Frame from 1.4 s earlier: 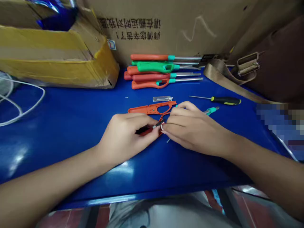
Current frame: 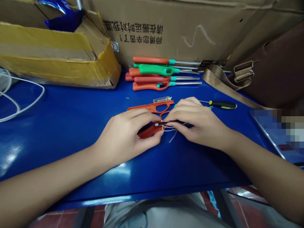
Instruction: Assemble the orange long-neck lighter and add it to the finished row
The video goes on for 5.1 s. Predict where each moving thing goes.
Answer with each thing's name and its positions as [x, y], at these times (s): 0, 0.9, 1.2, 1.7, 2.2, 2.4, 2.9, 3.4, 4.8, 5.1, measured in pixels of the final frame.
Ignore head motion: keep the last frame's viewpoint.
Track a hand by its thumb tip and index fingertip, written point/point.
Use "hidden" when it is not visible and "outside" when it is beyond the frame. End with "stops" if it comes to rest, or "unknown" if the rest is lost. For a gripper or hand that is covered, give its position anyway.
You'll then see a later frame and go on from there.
black piezo igniter with wires: [161, 124] [160, 122] [159, 124] [159, 124] [153, 121] hidden hidden hidden hidden hidden
metal lighter neck with teal collar: hidden hidden hidden hidden hidden [193, 129] [192, 124] hidden [184, 127] [183, 127]
left hand: [161, 132]/[161, 123] [152, 132]/[162, 121] [154, 132]/[162, 120] [154, 133]/[162, 122] [145, 133]/[158, 120] [152, 132]/[163, 120] [153, 130]/[164, 120] [156, 130]/[164, 128] [162, 139]/[162, 134] [162, 136]/[162, 135]
right hand: [170, 123]/[167, 125] [170, 124]/[164, 125] [168, 127]/[162, 127] [171, 125]/[162, 127] [185, 130]/[182, 123] [190, 131]/[190, 131] [190, 125]/[187, 127] [190, 126]/[186, 133] [180, 130]/[175, 131] [179, 132]/[177, 131]

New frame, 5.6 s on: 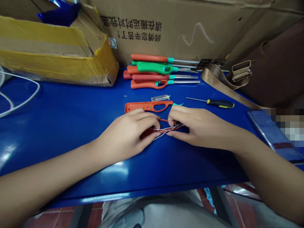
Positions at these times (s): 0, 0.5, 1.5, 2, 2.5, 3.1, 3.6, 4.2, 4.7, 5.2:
orange lighter shell half with wiring: [151, 132] [157, 130] [157, 129] [157, 130] [156, 131] [152, 133] [152, 135] [151, 137] [153, 137] [153, 134]
metal lighter neck with teal collar: [180, 126] [180, 125] [177, 124] hidden hidden hidden [181, 122] hidden hidden [194, 120]
left hand: [158, 132]/[160, 131] [158, 135]/[159, 133] [156, 131]/[159, 133] [156, 133]/[157, 136] [155, 131]/[159, 135] [154, 131]/[157, 135] [155, 132]/[159, 137] [155, 137]/[161, 140] [158, 136]/[165, 140] [153, 135]/[161, 136]
right hand: [173, 133]/[174, 129] [172, 128]/[172, 130] [170, 128]/[168, 129] [173, 130]/[170, 137] [167, 127]/[166, 130] [169, 125]/[166, 131] [168, 127]/[167, 130] [171, 127]/[170, 132] [171, 128]/[173, 132] [189, 97]/[186, 98]

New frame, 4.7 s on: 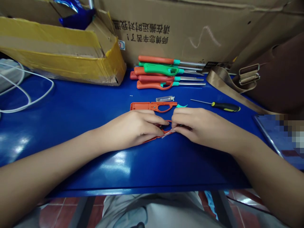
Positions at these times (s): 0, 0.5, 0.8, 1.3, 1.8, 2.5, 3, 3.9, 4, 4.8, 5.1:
orange lighter shell half with wiring: [156, 136] [156, 133] [156, 132] [152, 132] [151, 133] [150, 136] stops
metal lighter neck with teal collar: hidden [198, 121] [189, 124] [201, 119] [213, 115] [210, 116] [209, 117] [206, 113] [205, 113] hidden hidden
teal plastic trigger: [181, 106] [181, 106] [180, 107] [167, 124] [163, 127] [162, 128] [162, 129] [162, 128] [161, 129] stops
left hand: [161, 136]/[168, 140] [156, 134]/[165, 136] [157, 126]/[166, 124] [154, 131]/[158, 130] [155, 130]/[158, 128] [154, 131]/[158, 130] [154, 131]/[159, 130] [154, 132]/[158, 131] [153, 132]/[157, 131] [152, 133]/[156, 128] [152, 133]/[157, 126]
right hand: [174, 128]/[177, 132] [194, 98]/[190, 99] [180, 113]/[183, 108] [176, 125]/[174, 128] [173, 128]/[172, 133] [173, 130]/[170, 135] [171, 131]/[172, 136] [174, 129]/[171, 136] [176, 129]/[172, 136] [172, 131]/[171, 136] [172, 133]/[169, 137]

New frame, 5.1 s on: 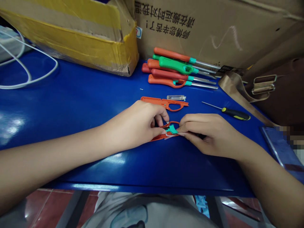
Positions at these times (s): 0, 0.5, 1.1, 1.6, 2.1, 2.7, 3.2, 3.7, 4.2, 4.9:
orange lighter shell half with wiring: [160, 136] [161, 134] [160, 125] [161, 126] [159, 127] [159, 128] [161, 127] [163, 127] [163, 127] [169, 129]
clear plastic fuel tank: [176, 98] [176, 98] [176, 98] [176, 98] [176, 98] [178, 97] [184, 92] [158, 104] [159, 113] [167, 116]
left hand: [162, 131]/[168, 124] [170, 129]/[169, 126] [171, 123]/[175, 118] [167, 127]/[171, 115] [157, 97]/[160, 91] [180, 98]/[179, 98] [193, 96]/[187, 96] [177, 108]/[153, 121] [175, 112]/[154, 127] [175, 122]/[178, 120]
right hand: [184, 134]/[180, 137] [183, 131]/[182, 132] [181, 129]/[179, 130] [185, 125]/[189, 122] [183, 129]/[181, 130] [183, 134]/[183, 135] [183, 132]/[185, 133] [185, 132]/[185, 133] [183, 131]/[187, 129] [185, 118]/[184, 120]

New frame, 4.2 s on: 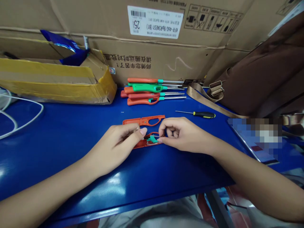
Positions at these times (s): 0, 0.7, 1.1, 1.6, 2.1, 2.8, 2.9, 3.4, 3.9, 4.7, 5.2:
metal lighter neck with teal collar: hidden hidden hidden hidden hidden [199, 134] [199, 134] [199, 134] [188, 136] [173, 137] [174, 136]
clear plastic fuel tank: [135, 132] [144, 132] [143, 134] [143, 134] [143, 136] [142, 136] [142, 136] [143, 136] [143, 135] [134, 144] [135, 142]
left hand: [145, 129]/[133, 144] [149, 136]/[154, 133] [148, 137]/[150, 134] [148, 138]/[149, 136] [149, 139]/[151, 138] [148, 140]/[150, 138] [149, 140]/[150, 138] [148, 140]/[150, 139] [147, 138]/[151, 138] [138, 146]/[143, 142] [139, 144]/[142, 141]
right hand: [160, 141]/[163, 139] [155, 131]/[157, 132] [154, 132]/[160, 132] [152, 135]/[159, 134] [153, 138]/[156, 137] [153, 137]/[154, 137] [153, 137]/[154, 137] [149, 140]/[155, 137] [151, 137]/[153, 136] [163, 144]/[159, 141] [165, 141]/[162, 138]

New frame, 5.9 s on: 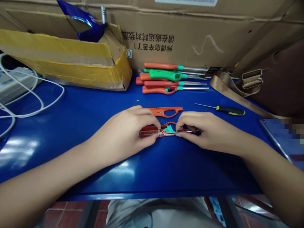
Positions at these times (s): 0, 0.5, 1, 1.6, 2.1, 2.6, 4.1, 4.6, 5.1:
orange lighter shell half with wiring: [158, 131] [164, 132] [160, 131] [159, 131] [161, 130] [163, 130] [165, 135] [161, 135] [161, 136]
orange lighter cover half: [159, 112] [159, 112] [159, 112] [159, 112] [159, 112] [159, 112] [165, 123] [162, 130] [162, 130]
metal lighter neck with teal collar: [193, 132] [192, 132] [194, 132] [194, 131] [200, 129] [190, 131] hidden [197, 133] [196, 132]
clear plastic fuel tank: [150, 132] [151, 133] [151, 133] [150, 134] hidden hidden [156, 134] hidden hidden
left hand: [157, 134]/[160, 131] [162, 136]/[170, 136] [160, 134]/[162, 132] [148, 136]/[153, 133] [161, 138]/[171, 136] [161, 136]/[168, 136] [156, 132]/[159, 121] [153, 138]/[157, 129] [153, 137]/[155, 129]
right hand: [181, 134]/[179, 134] [182, 133]/[180, 136] [183, 131]/[180, 132] [182, 131]/[177, 132] [185, 128]/[182, 130] [185, 126]/[181, 127] [179, 132]/[173, 116] [178, 135]/[172, 125] [176, 136]/[167, 125]

